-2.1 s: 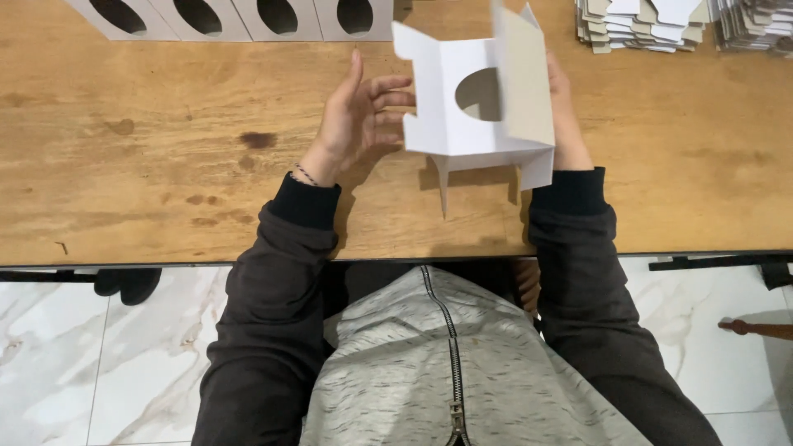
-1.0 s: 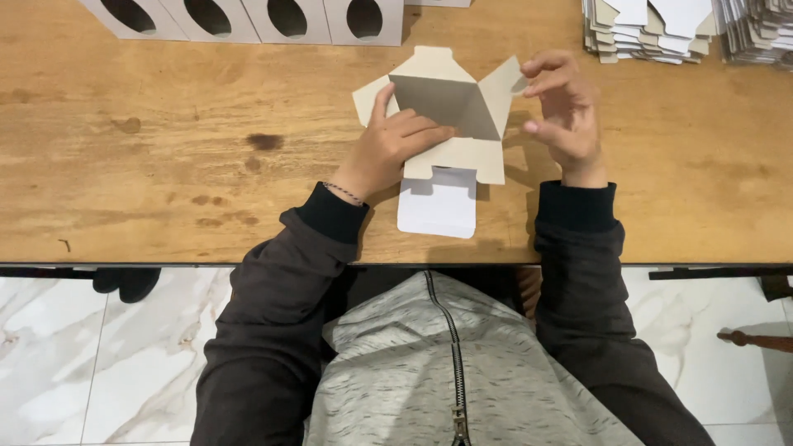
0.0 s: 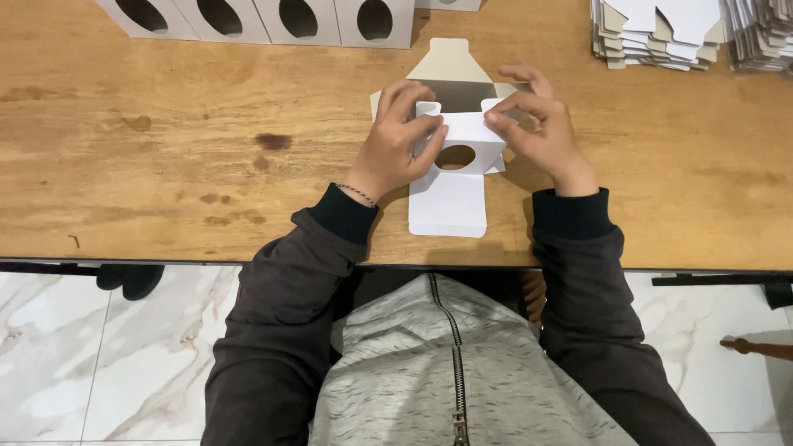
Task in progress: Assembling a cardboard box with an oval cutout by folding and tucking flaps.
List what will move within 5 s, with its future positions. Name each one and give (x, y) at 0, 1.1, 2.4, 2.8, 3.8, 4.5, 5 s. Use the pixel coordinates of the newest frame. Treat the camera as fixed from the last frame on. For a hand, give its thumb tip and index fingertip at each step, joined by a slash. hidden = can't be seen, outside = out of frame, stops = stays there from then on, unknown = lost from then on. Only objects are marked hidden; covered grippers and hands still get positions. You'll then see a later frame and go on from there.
white cardboard box with oval cutout: (454, 139) (455, 154) (447, 165) (448, 163) (437, 139) (445, 139) (445, 139)
left hand: (445, 127)/(441, 129) (457, 148)/(448, 108) (435, 133)/(420, 106) (437, 130)/(424, 104) (420, 104)/(408, 102) (429, 132)/(446, 114) (427, 135)/(430, 117)
right hand: (489, 117)/(492, 121) (517, 93)/(512, 74) (478, 143)/(474, 149) (481, 145)/(475, 151) (477, 169)/(465, 159) (467, 138)/(471, 122) (466, 123)/(463, 118)

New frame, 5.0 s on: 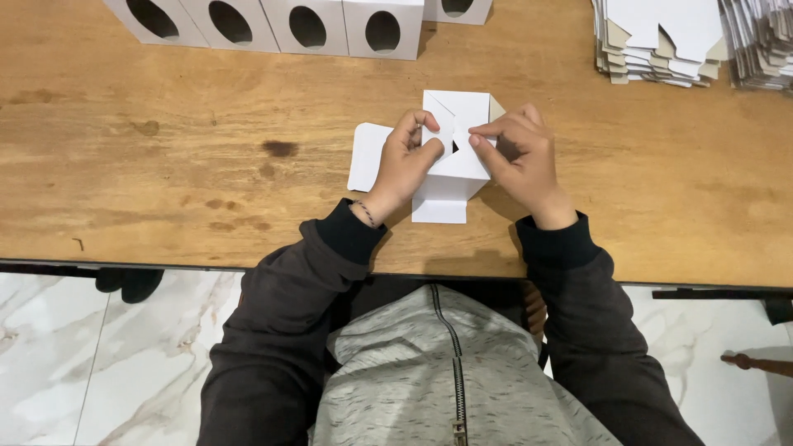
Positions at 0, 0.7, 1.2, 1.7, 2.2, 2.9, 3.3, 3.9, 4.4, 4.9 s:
white cardboard box with oval cutout: (451, 151) (450, 150) (452, 152) (446, 147) (439, 136) (463, 175) (459, 177) stops
left hand: (433, 146)/(436, 129) (439, 144)/(429, 140) (438, 144)/(426, 142) (430, 135)/(416, 124) (431, 133)/(374, 112) (443, 130)/(431, 142) (441, 129)/(449, 108) (457, 138)/(455, 117) (454, 143)/(454, 118) (460, 160)/(463, 131)
right hand: (472, 136)/(470, 132) (466, 145)/(467, 147) (469, 149)/(469, 150) (468, 143)/(476, 125) (486, 126)/(529, 81) (497, 116)/(506, 92) (496, 122)/(490, 110) (483, 131)/(478, 138) (471, 146)/(474, 134) (471, 162)/(470, 139)

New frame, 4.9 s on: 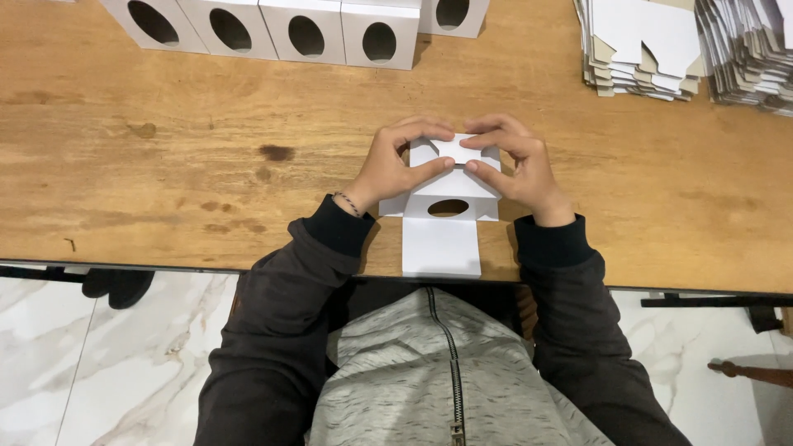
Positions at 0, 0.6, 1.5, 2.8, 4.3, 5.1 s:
white cardboard box with oval cutout: (451, 181) (451, 181) (455, 183) (453, 177) (448, 162) (450, 161)
left hand: (454, 164)/(457, 136) (447, 157)/(452, 132) (452, 215)/(455, 155) (433, 136)/(420, 122) (431, 141)/(424, 110) (411, 144)/(429, 107)
right hand: (465, 166)/(464, 144) (460, 158)/(461, 138) (460, 171)/(460, 154) (531, 149)/(488, 92) (488, 134)/(488, 112) (484, 160)/(501, 103)

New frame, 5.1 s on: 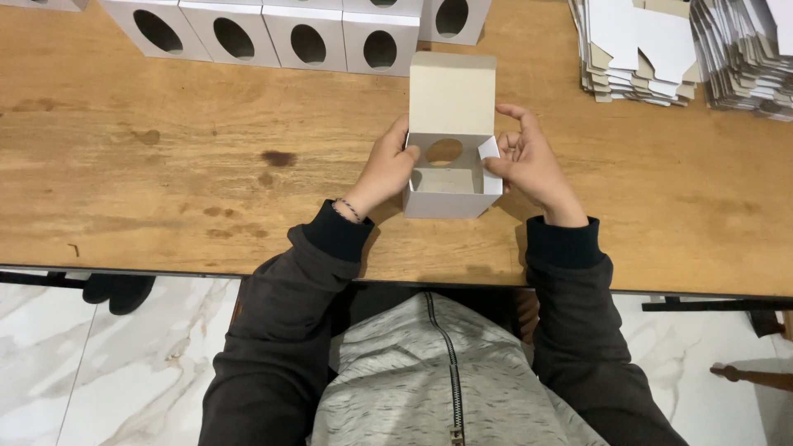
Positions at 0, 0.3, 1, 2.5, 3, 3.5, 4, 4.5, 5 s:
left hand: (412, 148)/(429, 112) (429, 139)/(430, 121) (420, 118)/(425, 106) (420, 136)/(433, 121) (434, 184)/(432, 157) (432, 186)/(430, 168) (432, 185)/(428, 172) (432, 183)/(426, 180) (434, 187)/(424, 183)
right hand: (484, 164)/(500, 108) (488, 134)/(493, 120) (498, 120)/(498, 116) (506, 149)/(498, 132) (481, 178)/(487, 162) (471, 183)/(481, 179) (470, 187)/(478, 183) (460, 194)/(466, 186) (459, 195)/(466, 188)

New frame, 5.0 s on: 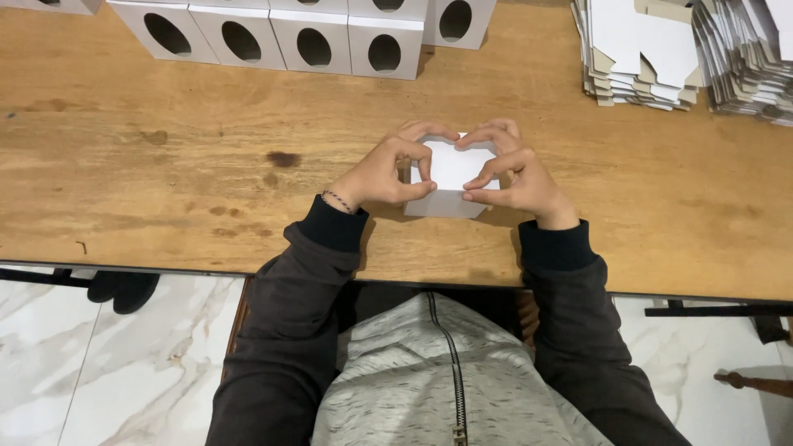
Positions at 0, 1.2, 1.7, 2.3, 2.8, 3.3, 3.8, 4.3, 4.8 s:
white cardboard box with oval cutout: (449, 175) (454, 157) (465, 123) (466, 47) (460, 35) stops
white cardboard box blank with flaps: (643, 42) (643, 42) (643, 42) (643, 42) (643, 42) (643, 42) (623, 19) (626, 22) (649, 31)
left hand: (438, 189)/(428, 185) (427, 129)/(427, 115) (442, 150)/(417, 104) (434, 77)/(430, 71) (429, 66)/(418, 69) (534, 72)/(525, 74) (659, 37)/outside (642, 37)/(578, 0) (671, 41)/(613, 14)
right hand: (462, 198)/(470, 191) (481, 175)/(503, 144) (481, 150)/(503, 116) (484, 90)/(515, 33) (467, 86)/(508, 21) (574, 54)/(588, 16) (646, 61)/(678, 49) (654, 44)/(689, 34) (666, 60)/(740, 33)

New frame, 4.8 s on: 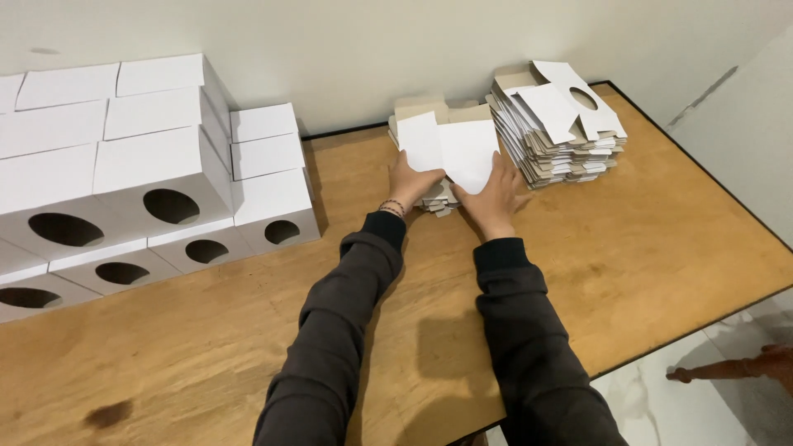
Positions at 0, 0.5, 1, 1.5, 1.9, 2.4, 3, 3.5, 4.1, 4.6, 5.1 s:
white cardboard box blank with flaps: (447, 144) (472, 120) (369, 159) (326, 267) (360, 302) (326, 312) (319, 298) (308, 280) (309, 293) (305, 312) (290, 327)
left hand: (451, 170)/(403, 151) (461, 151)/(419, 129) (361, 223)/(300, 177) (304, 374)/(228, 305) (295, 427)/(251, 339) outside/(278, 381) (203, 365)/(235, 371) (190, 364)/(214, 361) (259, 425)/(161, 358) outside/(189, 359) outside/(190, 354)
right hand: (453, 187)/(497, 153) (468, 166)/(522, 129) (399, 254)/(449, 177) (361, 343)/(350, 266) (370, 383)/(351, 286) (321, 358)/(380, 266) (361, 292)/(362, 316) (358, 303)/(360, 328) (341, 351)/(348, 366) (292, 419)/(303, 396) (293, 431)/(300, 325)

